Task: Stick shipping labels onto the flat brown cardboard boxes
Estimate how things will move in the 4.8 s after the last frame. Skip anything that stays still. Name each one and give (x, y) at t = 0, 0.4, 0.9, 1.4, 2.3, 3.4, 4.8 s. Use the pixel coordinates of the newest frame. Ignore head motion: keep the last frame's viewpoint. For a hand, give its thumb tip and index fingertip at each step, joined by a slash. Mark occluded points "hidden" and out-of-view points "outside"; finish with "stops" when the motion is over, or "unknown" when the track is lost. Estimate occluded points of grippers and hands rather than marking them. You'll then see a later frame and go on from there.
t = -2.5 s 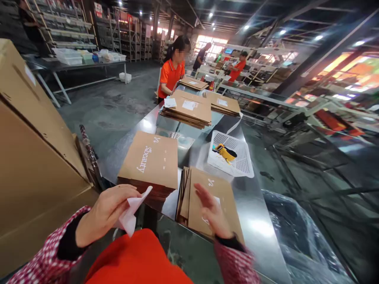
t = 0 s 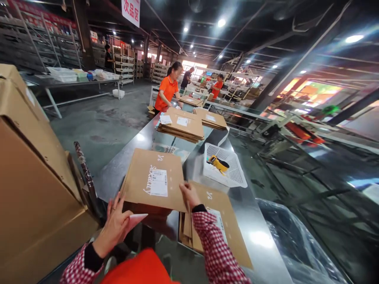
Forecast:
strip of shipping labels on backing paper: (135, 221) (137, 230) (128, 229) (135, 218) (136, 210) (140, 219) (164, 234)
flat brown cardboard box: (155, 180) (217, 222) (212, 219) (212, 219) (212, 219) hidden hidden
white shipping label: (159, 182) (219, 226) (211, 222) (211, 222) (211, 222) hidden hidden
white shipping label: hidden hidden hidden hidden (153, 180) (213, 227) (213, 227)
left hand: (128, 215)/(131, 216) (129, 221)/(139, 222) (121, 221)/(119, 196) (135, 216)/(134, 206) (131, 208)/(136, 208) (130, 221)/(143, 211) (163, 239)/(161, 222)

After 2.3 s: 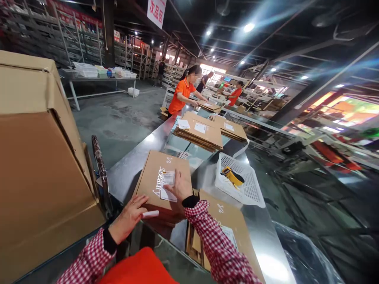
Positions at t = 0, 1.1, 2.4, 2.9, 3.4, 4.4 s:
strip of shipping labels on backing paper: (149, 215) (164, 231) (180, 248) (180, 256) (154, 236) (161, 233)
white shipping label: (169, 186) (233, 251) (233, 251) (233, 251) (233, 251) hidden
white shipping label: hidden hidden hidden (177, 188) (166, 187) hidden
left hand: (145, 212)/(150, 213) (153, 231)/(166, 222) (181, 255)/(176, 234) (161, 239)/(163, 236) (151, 220)/(155, 222) (157, 224)/(164, 222)
right hand: (165, 184)/(175, 171) (233, 229)/(232, 219) (196, 249)/(195, 247) (179, 181)/(183, 176) (160, 185)/(169, 171) unknown

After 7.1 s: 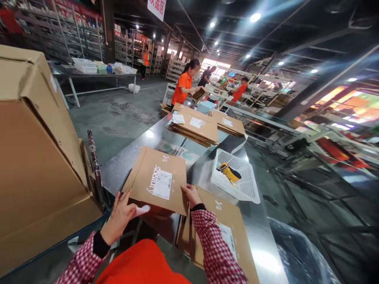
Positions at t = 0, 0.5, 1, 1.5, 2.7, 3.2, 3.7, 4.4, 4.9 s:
strip of shipping labels on backing paper: (141, 211) (149, 224) (151, 225) (148, 221) (129, 227) (134, 229) (155, 226) (149, 222) (144, 217)
flat brown cardboard box: (158, 180) (223, 235) (223, 235) (223, 235) (223, 235) (223, 235) hidden hidden hidden
flat brown cardboard box: hidden (153, 178) (153, 178) (153, 178) (153, 178) (171, 188) (225, 234) stops
white shipping label: (163, 185) (226, 240) (226, 240) (226, 240) (226, 240) (226, 240) hidden hidden hidden
white shipping label: hidden hidden hidden hidden (154, 181) (174, 193) (229, 240) stops
left hand: (133, 207)/(136, 209) (141, 221)/(150, 219) (148, 236)/(149, 211) (149, 222)/(147, 213) (130, 207)/(134, 208) (137, 211)/(141, 211) (151, 212)/(160, 207) (148, 224)/(148, 219) (134, 214)/(138, 215)
right hand: (180, 184)/(181, 186) (223, 225)/(227, 216) (153, 234)/(150, 231) (156, 223)/(155, 224) (154, 177)/(159, 169) (202, 199)/(200, 197) (172, 248)/(168, 221) (153, 227)/(153, 217) (178, 182)/(175, 182)

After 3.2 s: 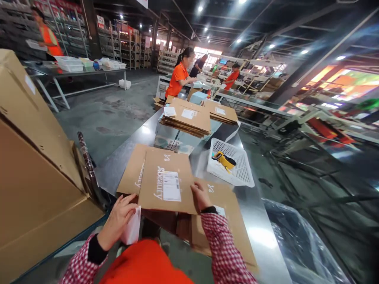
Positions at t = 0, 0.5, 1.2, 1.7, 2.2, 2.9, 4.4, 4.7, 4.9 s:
strip of shipping labels on backing paper: (132, 225) (148, 221) (145, 217) (141, 212) (146, 203) (138, 202) (153, 218) (150, 217) (140, 222)
flat brown cardboard box: (168, 181) (222, 219) (222, 219) (222, 219) (222, 219) (222, 219) hidden hidden hidden
flat brown cardboard box: (133, 170) (133, 170) (133, 170) (133, 170) (133, 170) (148, 172) (221, 216) stops
white shipping label: (171, 186) (226, 225) (226, 225) (226, 225) (226, 225) (226, 225) hidden hidden hidden
white shipping label: hidden hidden hidden (163, 184) (154, 176) (153, 176) (225, 223) stops
left hand: (133, 207)/(138, 207) (143, 208)/(152, 201) (143, 219)/(144, 214) (130, 210)/(135, 211) (134, 203)/(134, 205) (125, 203)/(127, 202) unknown
right hand: (198, 188)/(197, 187) (169, 239)/(165, 213) (149, 221)/(149, 212) (172, 175)/(169, 175) (151, 174)/(158, 161) unknown

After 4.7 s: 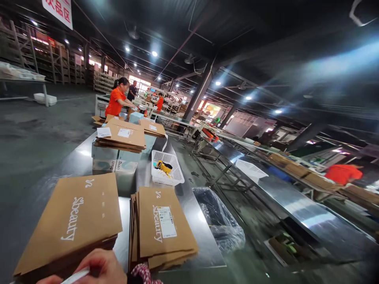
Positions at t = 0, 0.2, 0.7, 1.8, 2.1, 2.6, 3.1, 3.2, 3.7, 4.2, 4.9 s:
strip of shipping labels on backing paper: (76, 276) outside outside outside outside outside outside (36, 281) (52, 283) outside outside
flat brown cardboard box: (77, 217) (77, 217) (77, 217) (135, 205) (163, 220) stops
white shipping label: hidden hidden (87, 214) (140, 211) (165, 226) stops
white shipping label: hidden hidden hidden hidden hidden hidden hidden hidden (87, 204) (79, 214) (83, 213)
right hand: outside/(71, 274) (79, 271)/(72, 269) (85, 210)/(90, 198) (154, 200)/(154, 200) (143, 224)/(145, 206) outside outside (54, 272)/(49, 274) (97, 189)/(101, 188) (81, 211)/(97, 190) (112, 208)/(114, 206)

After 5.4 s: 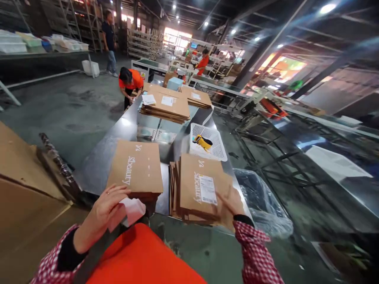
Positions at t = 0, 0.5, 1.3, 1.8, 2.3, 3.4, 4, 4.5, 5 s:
strip of shipping labels on backing paper: (129, 211) (112, 208) (130, 202) (130, 207) (125, 207) (127, 209) (109, 204) (116, 205) (122, 205)
flat brown cardboard box: (170, 178) (211, 192) (211, 192) (211, 192) (211, 192) hidden hidden hidden hidden
flat brown cardboard box: (136, 166) (136, 166) (136, 166) (136, 166) (136, 166) (210, 189) hidden hidden hidden
white shipping label: (173, 181) (213, 196) (213, 196) (213, 196) (213, 196) hidden hidden hidden hidden
white shipping label: hidden hidden hidden (147, 166) (139, 171) (212, 193) hidden hidden hidden
left hand: (121, 202)/(128, 199) (98, 199)/(100, 183) (131, 201)/(129, 193) (115, 203)/(118, 206) (121, 199)/(124, 202) (122, 201)/(128, 201) (99, 216)/(97, 189) unknown

